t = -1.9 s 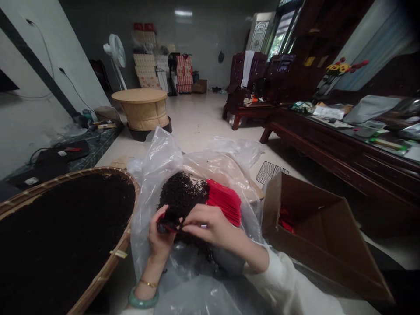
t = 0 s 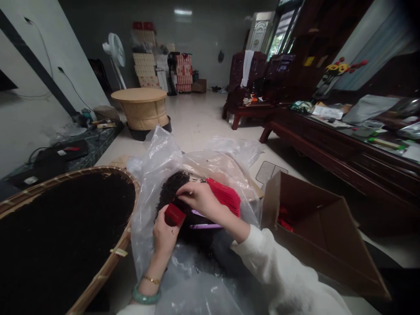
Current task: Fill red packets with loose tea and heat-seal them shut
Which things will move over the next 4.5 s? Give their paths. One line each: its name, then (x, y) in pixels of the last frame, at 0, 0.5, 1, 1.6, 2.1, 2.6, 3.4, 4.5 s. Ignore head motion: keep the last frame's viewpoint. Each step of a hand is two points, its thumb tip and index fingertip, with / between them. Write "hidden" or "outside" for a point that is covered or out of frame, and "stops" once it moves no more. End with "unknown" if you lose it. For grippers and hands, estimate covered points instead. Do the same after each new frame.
red tea packet with gold label: (174, 215) (173, 217) (172, 220) (171, 220) (172, 221) (171, 222) (187, 208) (177, 220)
left hand: (181, 215)/(168, 205) (180, 218)/(166, 207) (182, 219)/(173, 207) (181, 219)/(168, 208) (182, 221)/(164, 208) (183, 219)/(166, 208) (189, 220)/(186, 214) (186, 220)/(178, 206)
right hand: (180, 195)/(175, 195) (171, 230)/(171, 211) (177, 223)/(179, 217) (185, 207)/(182, 200) (177, 231)/(175, 220) (189, 208)/(186, 204) (190, 201)/(190, 197) (183, 219)/(181, 221)

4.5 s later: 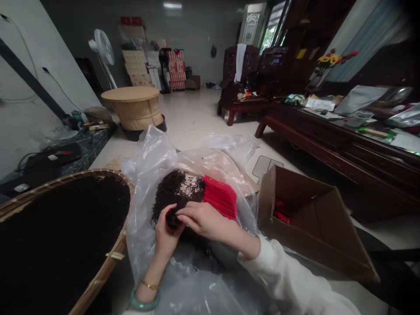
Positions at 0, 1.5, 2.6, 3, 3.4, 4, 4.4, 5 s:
red tea packet with gold label: (173, 220) (173, 218) (171, 218) (170, 220) (183, 215) (185, 217) (187, 223) (185, 227)
left hand: (183, 219)/(174, 206) (181, 219)/(171, 209) (180, 217)/(169, 211) (180, 220)/(167, 212) (189, 225)/(173, 203) (192, 231)/(186, 216) (193, 228)/(188, 216) (185, 216)/(181, 210)
right hand: (179, 219)/(177, 221) (180, 218)/(181, 216) (191, 197)/(187, 196) (175, 232)/(178, 219) (184, 199)/(194, 207) (183, 208)/(192, 207) (183, 213)/(197, 213) (178, 214)/(180, 206)

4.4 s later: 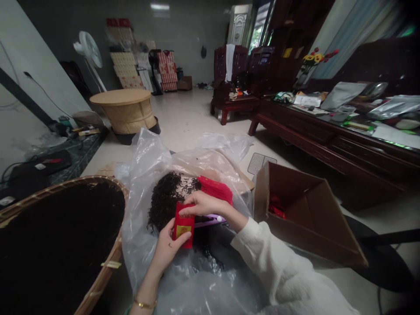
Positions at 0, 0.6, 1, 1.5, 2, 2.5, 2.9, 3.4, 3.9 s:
red tea packet with gold label: (184, 225) (182, 229) (178, 228) (183, 233) (176, 230) (168, 231) (179, 236) (186, 245) (190, 248)
purple handheld heat sealer: (210, 220) (210, 220) (210, 220) (210, 220) (210, 220) (201, 222) (198, 211) (191, 222) (193, 221)
left hand: (190, 230)/(185, 217) (181, 218)/(178, 212) (174, 214)/(171, 212) (177, 217)/(176, 214) (185, 221)/(181, 215) (176, 221)/(172, 214) (188, 229)/(185, 222) (197, 238)/(193, 232) (200, 242)/(195, 235)
right hand: (180, 215)/(193, 214) (175, 217)/(176, 208) (176, 213)/(180, 214) (176, 213)/(178, 214) (182, 205)/(181, 203) (198, 228)/(191, 209) (191, 206)/(190, 203) (179, 229)/(185, 221) (181, 227)/(189, 221)

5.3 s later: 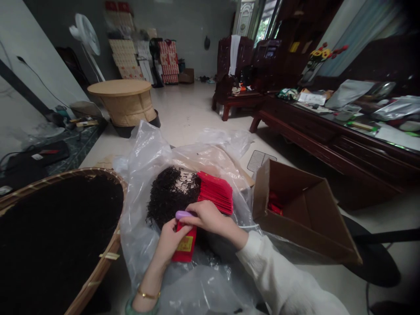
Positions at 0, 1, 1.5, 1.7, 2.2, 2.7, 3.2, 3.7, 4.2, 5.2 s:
red tea packet with gold label: (185, 242) (185, 236) (255, 196) (282, 181) hidden hidden hidden hidden hidden hidden
red tea packet with gold label: hidden hidden hidden hidden hidden (207, 180) (204, 181) (204, 184) (189, 211) (181, 222)
purple handheld heat sealer: (192, 217) (210, 221) stops
left hand: (193, 224)/(189, 222) (179, 212)/(182, 221) (155, 209)/(156, 206) (163, 211)/(163, 208) (161, 267)/(170, 257) (174, 211)/(173, 201) (175, 175)/(168, 173) (175, 190)/(177, 187) (187, 210)/(188, 206) (179, 217)/(183, 214)

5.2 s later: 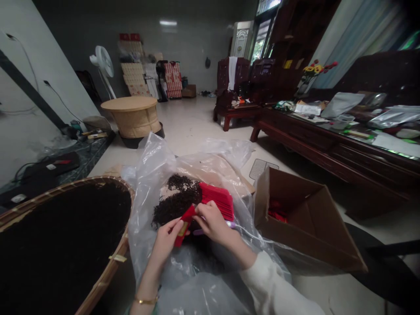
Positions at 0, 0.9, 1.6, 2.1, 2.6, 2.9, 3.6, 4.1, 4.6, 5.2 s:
red tea packet with gold label: (185, 225) (179, 234) (182, 224) (182, 227) (173, 218) (171, 217) (177, 214) stops
left hand: (184, 220)/(188, 219) (184, 224)/(183, 228) (182, 232)/(177, 214) (182, 227)/(182, 215) (177, 219)/(171, 207) (175, 218)/(169, 207) (180, 215)/(173, 202) stops
right hand: (193, 215)/(193, 219) (188, 225)/(192, 230) (185, 209)/(182, 224) (176, 213)/(177, 233) (186, 208)/(177, 190) (188, 208)/(181, 199) (191, 210)/(178, 203) (187, 206)/(182, 207) (183, 210)/(181, 217) (188, 205)/(183, 191)

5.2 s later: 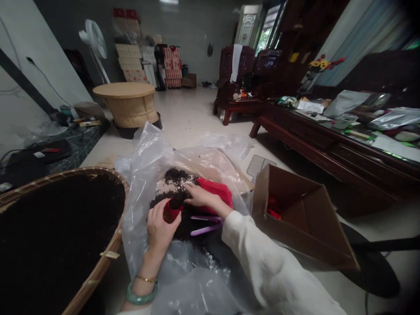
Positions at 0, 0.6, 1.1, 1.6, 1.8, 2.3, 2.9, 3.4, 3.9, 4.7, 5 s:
red tea packet with gold label: (172, 211) (172, 209) (172, 211) (169, 211) (169, 213) (175, 212) (178, 213) (178, 215) (176, 215) (185, 212) (184, 214)
left hand: (177, 209)/(171, 198) (177, 208)/(170, 198) (176, 210)/(170, 200) (171, 212)/(167, 197) (179, 213)/(170, 201) (182, 213)/(171, 204) (185, 213)/(171, 202) (184, 213)/(174, 198) (185, 213)/(169, 202) (187, 222)/(183, 210) (193, 219)/(190, 210)
right hand: (186, 200)/(180, 185) (184, 195)/(176, 190) (174, 206)/(175, 209) (171, 219)/(173, 218) (173, 218)/(174, 221) (168, 205)/(165, 205) (179, 204)/(176, 203) (179, 210)/(176, 205) (180, 206)/(176, 197) (189, 197)/(196, 207) (184, 213)/(184, 213)

